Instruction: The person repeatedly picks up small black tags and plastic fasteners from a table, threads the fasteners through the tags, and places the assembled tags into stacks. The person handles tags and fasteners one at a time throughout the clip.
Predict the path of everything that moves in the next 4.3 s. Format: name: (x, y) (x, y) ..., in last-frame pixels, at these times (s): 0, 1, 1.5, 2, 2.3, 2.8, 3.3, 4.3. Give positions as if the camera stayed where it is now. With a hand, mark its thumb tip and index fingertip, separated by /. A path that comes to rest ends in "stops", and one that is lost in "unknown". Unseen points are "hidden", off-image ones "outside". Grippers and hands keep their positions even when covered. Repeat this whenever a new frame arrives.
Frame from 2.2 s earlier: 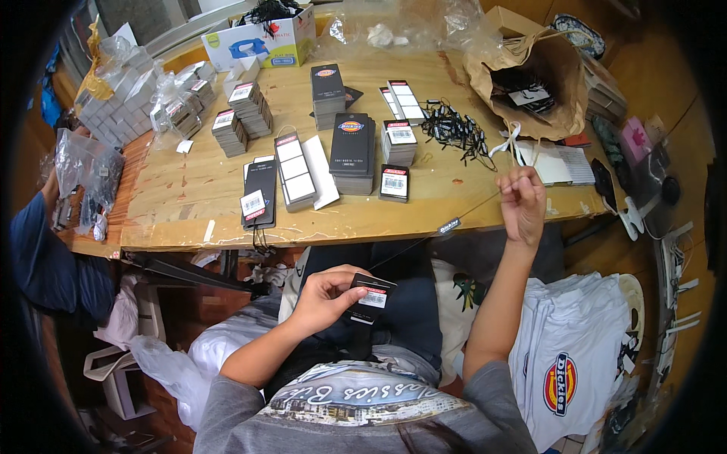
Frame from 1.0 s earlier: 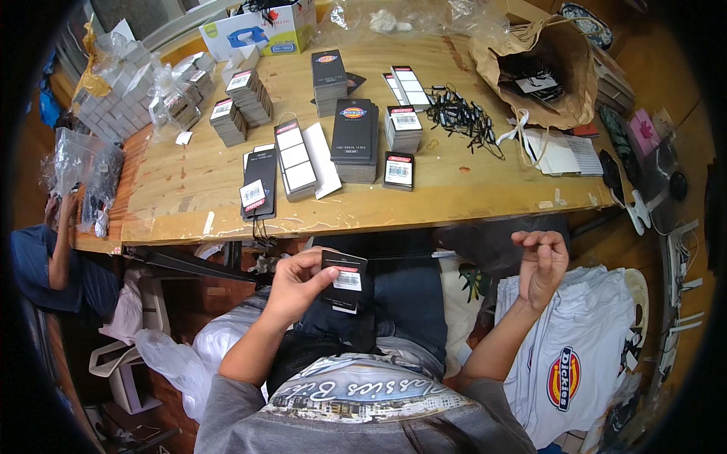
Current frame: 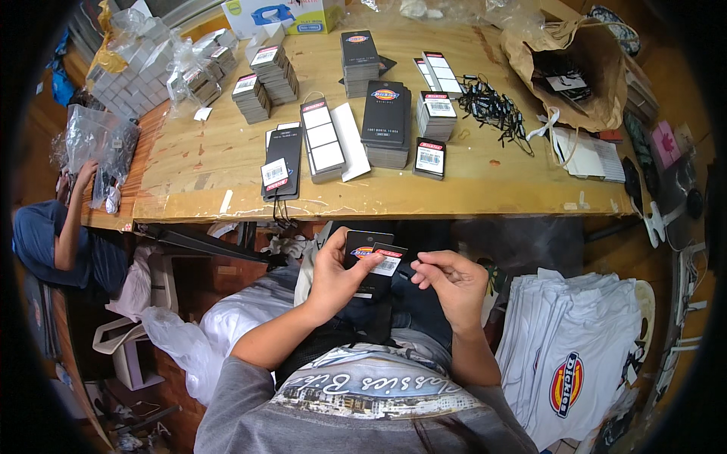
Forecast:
bundle of black hang tags with barcode label: (374, 260) (383, 264) (386, 267) (391, 259) (398, 261) (383, 268) (402, 267) (376, 299)
left hand: (380, 255)/(372, 243) (387, 269)/(383, 259) (388, 273)/(385, 262) (380, 265)/(385, 244) (382, 272)/(391, 252) (367, 257)/(379, 243) (381, 275)/(388, 263) (385, 276)/(385, 273)
right hand: (421, 268)/(419, 254) (405, 266)/(410, 270) (402, 263)/(407, 265) (411, 266)/(421, 265) (409, 265)/(419, 265) (406, 266)/(417, 265) (401, 270)/(415, 270) (390, 280)/(400, 275)

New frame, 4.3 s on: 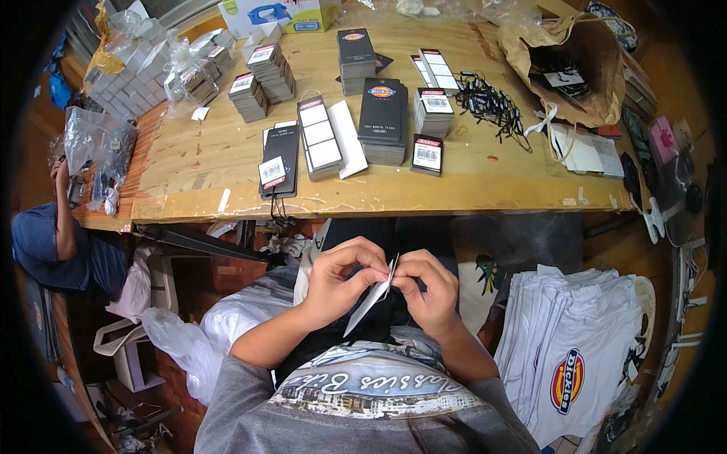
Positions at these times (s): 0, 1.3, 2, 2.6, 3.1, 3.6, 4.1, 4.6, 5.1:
bundle of black hang tags with barcode label: (375, 295) (380, 284) (388, 288) (363, 327) (215, 161) (260, 163) (257, 174) stops
black string fastener: hidden (416, 271) (412, 278) (392, 311) (257, 223) (278, 212) stops
long tag with white labels: (319, 133) (319, 133) (319, 133) (319, 133) (319, 133) (319, 133) (322, 132) (303, 128) (303, 126)
black Dickies tag: (382, 110) (382, 110) (382, 110) (382, 110) (382, 110) (382, 110) (380, 112) (381, 110) (376, 81)
left hand: (384, 272)/(383, 269) (400, 273)/(405, 252) (404, 281)/(409, 244) (371, 311)/(402, 302) (231, 188)/(225, 180) (263, 195)/(264, 182) (319, 150)/(300, 95) (284, 103)/(270, 98) (269, 106)/(263, 108)
right hand: (389, 276)/(398, 271) (422, 267)/(419, 260) (420, 269)/(414, 269) (401, 302)/(397, 299) (307, 315)/(293, 305) (413, 213)/(409, 208) (378, 127)/(393, 87) (383, 113)/(383, 64) (380, 64)/(381, 39)

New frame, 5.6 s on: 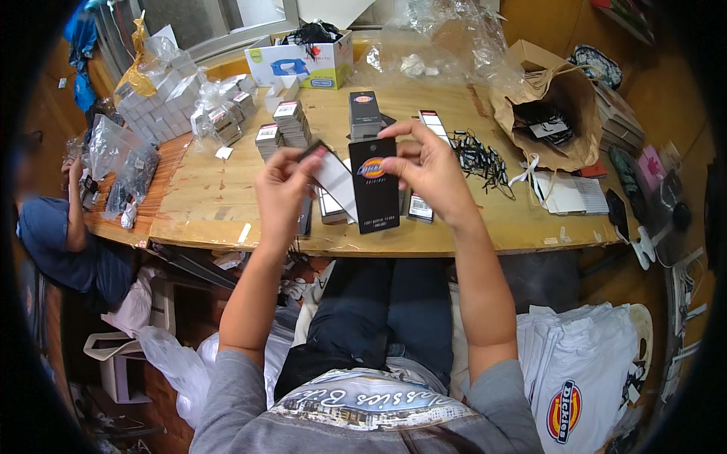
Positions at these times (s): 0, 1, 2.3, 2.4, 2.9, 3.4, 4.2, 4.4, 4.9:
long tag with white labels: (335, 179) (391, 306) (397, 309) (399, 307) hidden hidden hidden hidden (375, 332)
black Dickies tag: (375, 185) (383, 266) (391, 284) (393, 283) (409, 287) (404, 286) (381, 318) (383, 321) (374, 308)
small barcode tag: (420, 208) (420, 208) (399, 261) (400, 261) (423, 269) (415, 272) (397, 303) (400, 305) (384, 286)
black string fastener: hidden hidden (487, 118) (487, 114) (515, 108) (520, 98) (404, 281) (406, 284) (422, 280)
left hand: (313, 157)/(311, 155) (373, 240)/(379, 235) (389, 253)/(392, 247) (390, 254)/(393, 249) (408, 263)/(413, 261) (403, 266)/(407, 263) (386, 295)/(391, 291) (391, 298)/(396, 295) (374, 277)/(382, 269)
right hand: (382, 166)/(383, 139) (435, 221)/(436, 206) (494, 119)/(489, 110) (494, 113)/(490, 106) (523, 111)/(521, 105) (534, 96)/(527, 87) (487, 269)/(489, 261) (485, 274)/(493, 266) (480, 280)/(474, 272)

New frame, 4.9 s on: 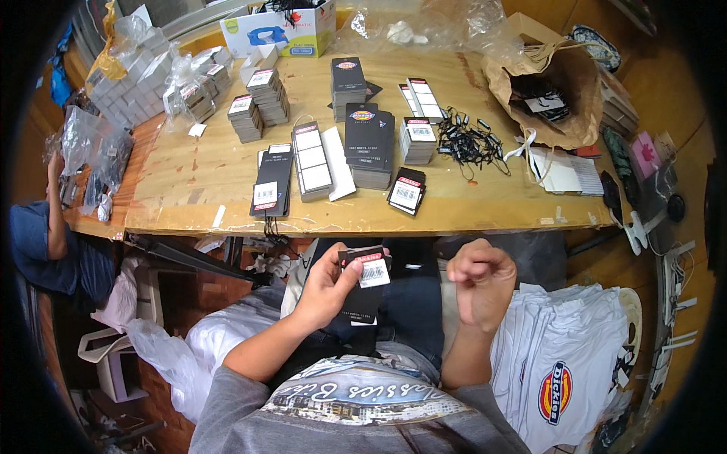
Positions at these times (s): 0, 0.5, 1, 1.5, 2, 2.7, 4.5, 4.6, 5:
long tag with white labels: (363, 321) (342, 253) (351, 251) (361, 250) (349, 281) (359, 274) (354, 295) (355, 294) (358, 307)
black Dickies tag: (362, 295) (351, 268) (363, 275) (369, 263) (377, 266) (379, 272) (396, 280) (395, 279) (387, 278)
small barcode tag: (371, 270) (380, 267) (385, 267) (390, 272) (394, 269) (386, 270) (401, 279) (400, 280) (394, 270)
black string fastener: (415, 267) (393, 268) (389, 270) (391, 268) (393, 268) (382, 275) hidden hidden hidden
left hand: (361, 261)/(369, 251) (368, 264)/(349, 258) (374, 275)/(358, 264) (361, 272)/(364, 246) (366, 279)/(365, 261) (361, 274)/(364, 261) (352, 294)/(347, 287) (354, 295)/(350, 287) (353, 284)/(352, 282)
right hand: (480, 268)/(473, 258) (391, 275)/(398, 267) (389, 274)/(400, 274) (393, 275)/(404, 271) (393, 277)/(402, 274) (384, 279)/(395, 277) (406, 283)/(404, 270) (402, 288)/(400, 269) (386, 298)/(382, 289)

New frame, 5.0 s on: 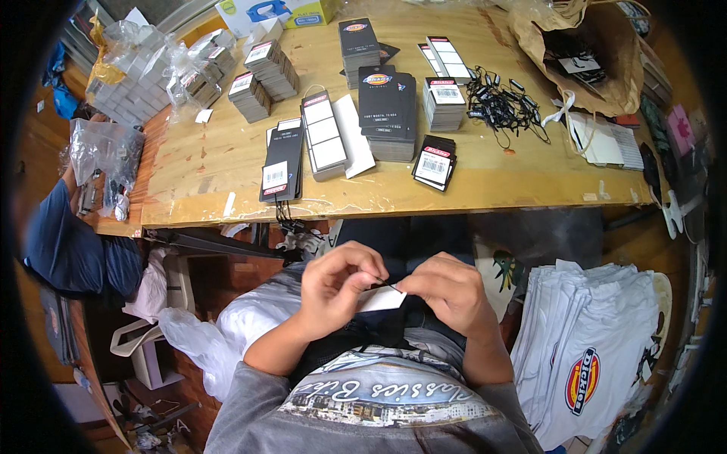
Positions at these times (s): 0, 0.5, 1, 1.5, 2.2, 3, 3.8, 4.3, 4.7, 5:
long tag with white labels: (379, 300) (393, 267) (376, 285) (373, 288) (384, 297) (398, 308) (299, 371) hidden hidden hidden
black Dickies tag: (412, 268) (399, 270) hidden hidden hidden hidden (279, 405) (238, 163) (260, 157) (260, 157)
small barcode tag: (420, 258) (410, 244) hidden hidden hidden hidden hidden (253, 159) (276, 167) (276, 167)
black string fastener: hidden (435, 266) (424, 272) (421, 279) (426, 280) (413, 290) (357, 351) (279, 217) (290, 222) (290, 222)
left hand: (373, 275)/(372, 272) (361, 260)/(366, 253) (404, 281)/(404, 259) (405, 285)/(402, 263) (399, 279)/(393, 256) (406, 288)/(398, 250) (314, 359)/(339, 362) (259, 181)/(258, 173) (296, 157)/(288, 132) (331, 141)/(309, 91)
right hand: (412, 287)/(408, 278) (439, 269)/(440, 256) (435, 268)/(432, 261) (432, 270)/(428, 261) (437, 270)/(434, 265) (421, 278)/(421, 281) (364, 359)/(372, 344) (311, 293)/(302, 283) (393, 131)/(400, 111) (380, 111)/(395, 68)

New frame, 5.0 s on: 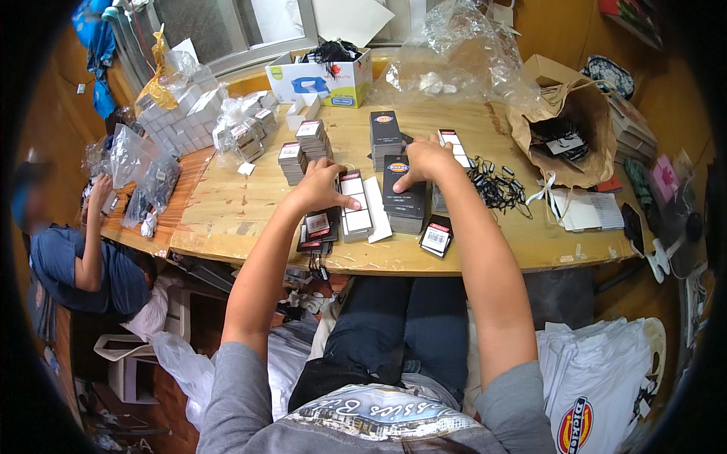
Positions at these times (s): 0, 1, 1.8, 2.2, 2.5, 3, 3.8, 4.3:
long tag with white labels: (354, 202) (377, 230) (391, 248) (405, 266) (409, 268) (420, 274) (423, 282) (426, 284)
black Dickies tag: (398, 182) (384, 273) (398, 290) (410, 314) (410, 318) (409, 322) (413, 326) (416, 322)
small barcode tag: (435, 236) (439, 232) (455, 217) (418, 290) (420, 293) (423, 298) (429, 307) (431, 309)
black string fastener: hidden hidden hidden hidden (481, 202) (503, 160) (519, 171) (522, 164)
left hand: (355, 213)/(340, 167) (372, 253)/(365, 248) (387, 267)/(378, 267) (406, 286)/(391, 282) (407, 290)/(393, 284) (409, 294)/(401, 287) (415, 303)/(411, 294) (417, 303)/(415, 290)
right hand: (397, 193)/(411, 157) (436, 239)/(449, 214) (456, 214)/(456, 201) (445, 254)/(447, 251) (487, 206)/(492, 203) (515, 141)/(512, 136) (551, 116)/(544, 109) (558, 113)/(553, 104)

